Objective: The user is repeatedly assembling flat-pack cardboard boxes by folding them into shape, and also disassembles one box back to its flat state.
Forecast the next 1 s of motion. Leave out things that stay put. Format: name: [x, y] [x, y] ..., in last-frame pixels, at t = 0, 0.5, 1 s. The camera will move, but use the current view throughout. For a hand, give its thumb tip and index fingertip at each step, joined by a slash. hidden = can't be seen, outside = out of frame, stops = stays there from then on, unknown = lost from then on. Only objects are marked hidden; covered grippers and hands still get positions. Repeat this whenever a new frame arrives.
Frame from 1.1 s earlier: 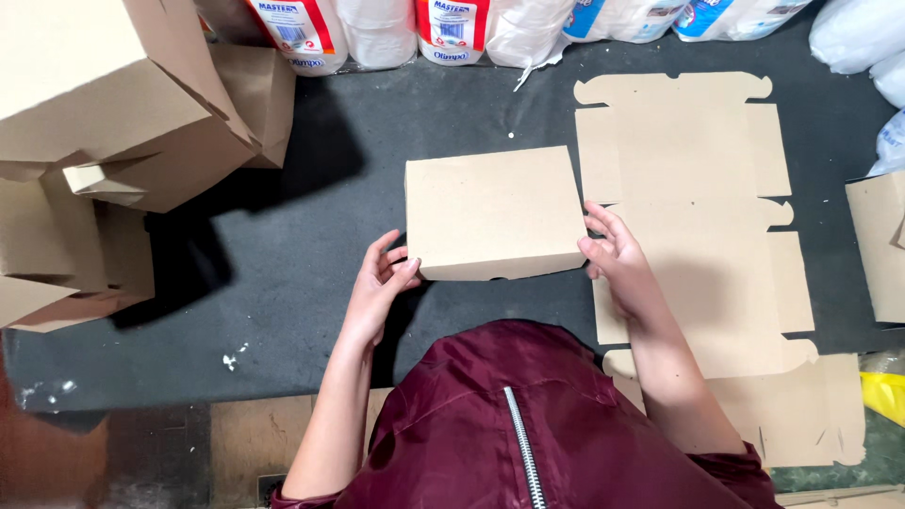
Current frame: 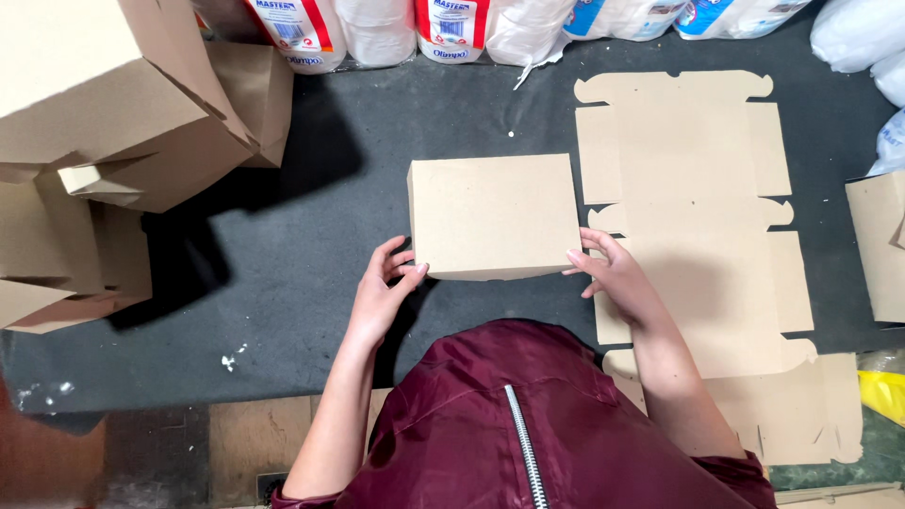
closed brown cardboard box: [495, 216] [502, 216] [587, 167]
right hand: [570, 253]/[577, 234] [576, 249]/[577, 232] [645, 232]/[629, 237]

